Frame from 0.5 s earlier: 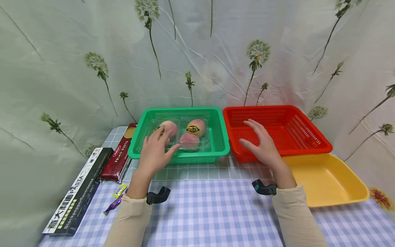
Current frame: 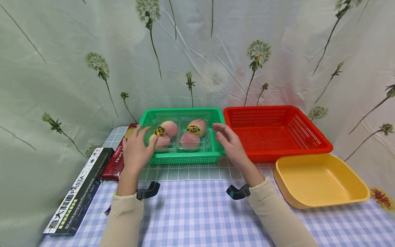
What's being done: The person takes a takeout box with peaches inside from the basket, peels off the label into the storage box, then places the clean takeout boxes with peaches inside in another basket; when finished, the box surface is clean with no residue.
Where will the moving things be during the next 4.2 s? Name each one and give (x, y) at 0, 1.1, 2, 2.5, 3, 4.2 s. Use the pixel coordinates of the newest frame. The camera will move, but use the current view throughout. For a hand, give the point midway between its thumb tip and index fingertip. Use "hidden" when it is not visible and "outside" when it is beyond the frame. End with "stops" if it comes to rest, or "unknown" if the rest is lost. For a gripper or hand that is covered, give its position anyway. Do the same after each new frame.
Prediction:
clear plastic box of peaches: (193, 134) (193, 134) (193, 133) (193, 131) (193, 132) (205, 139)
black and yellow sticker label: (193, 129) (193, 129) (191, 127) (190, 125) (191, 125) (209, 132)
left hand: (151, 133) (139, 135) (139, 135) (140, 134) (140, 134) (137, 138)
right hand: (213, 129) (198, 128) (196, 124) (196, 124) (198, 126) (222, 130)

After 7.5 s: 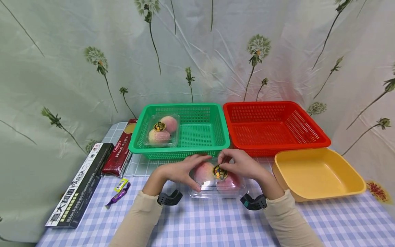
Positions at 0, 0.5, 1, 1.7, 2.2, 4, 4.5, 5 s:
black and yellow sticker label: (220, 172) (221, 173) (223, 171) (222, 170) (246, 155) (290, 167) stops
left hand: (205, 174) (205, 174) (205, 174) (205, 174) (205, 174) (205, 169) (202, 166) (206, 163)
right hand: (218, 167) (219, 163) (220, 161) (218, 168) (243, 152) (294, 158) (298, 138) (314, 135)

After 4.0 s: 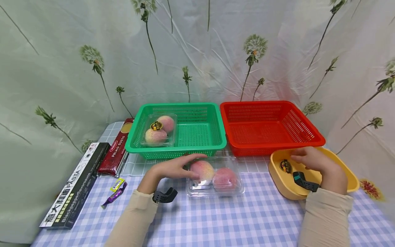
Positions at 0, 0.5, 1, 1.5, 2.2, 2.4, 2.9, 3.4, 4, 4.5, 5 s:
clear plastic box of peaches: (215, 177) (215, 177) (217, 179) (219, 180) (223, 170) (225, 155) (239, 127) (252, 118) (256, 128) (262, 131) (272, 130)
left hand: (202, 168) (199, 166) (203, 162) (207, 164) (205, 149) (204, 139) (221, 120) (241, 109) (251, 123) (251, 132) (259, 136)
right hand: (289, 157) (294, 137) (309, 135) (308, 137) (306, 140) stops

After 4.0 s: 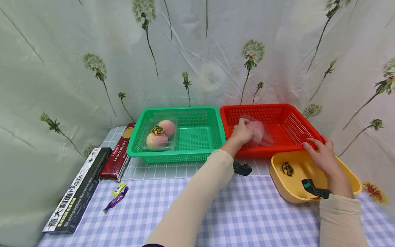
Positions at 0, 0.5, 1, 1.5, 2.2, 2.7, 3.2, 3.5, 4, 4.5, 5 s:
clear plastic box of peaches: (256, 131) (262, 134) (271, 133) stops
left hand: (251, 126) (250, 135) (259, 139) (262, 134) (248, 157) (214, 150) (185, 138) (164, 133) (140, 131) (137, 137) (136, 138)
right hand: (307, 142) (306, 142) (305, 142) (306, 142) (305, 142) (306, 142) (306, 142) (306, 139) (286, 131) (243, 137) (205, 139)

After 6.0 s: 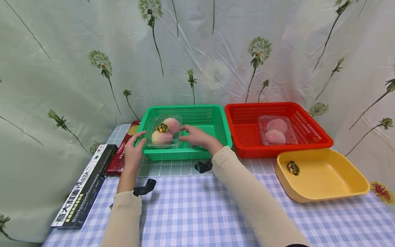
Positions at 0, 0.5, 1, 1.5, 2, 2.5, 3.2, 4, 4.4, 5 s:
clear plastic box of peaches: (165, 131) (165, 132) (166, 133) (175, 132) (177, 133) (178, 134) (183, 128) (202, 152) (209, 171) (216, 183)
black and yellow sticker label: (162, 128) (162, 128) (163, 129) (170, 131) (173, 129) (174, 130) (184, 119) (205, 147) (215, 167) (218, 181)
left hand: (142, 135) (142, 135) (142, 134) (141, 134) (142, 135) (143, 134) (143, 135) (137, 126) (158, 125) (196, 154)
right hand: (177, 134) (175, 131) (176, 131) (180, 128) (182, 126) (187, 126) (199, 120) (221, 142) (226, 154) (226, 161)

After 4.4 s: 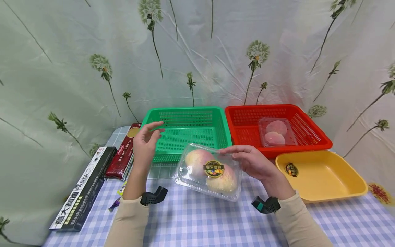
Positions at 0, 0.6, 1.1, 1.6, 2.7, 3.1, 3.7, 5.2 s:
clear plastic box of peaches: (208, 172) (215, 184) (218, 179) stops
black and yellow sticker label: (214, 168) (217, 182) (221, 176) stops
left hand: (158, 126) (195, 155) (198, 167) (200, 173) (202, 173) unknown
right hand: (225, 155) (225, 163) (225, 160) (230, 161) (217, 177) (216, 178) (218, 178) (221, 172)

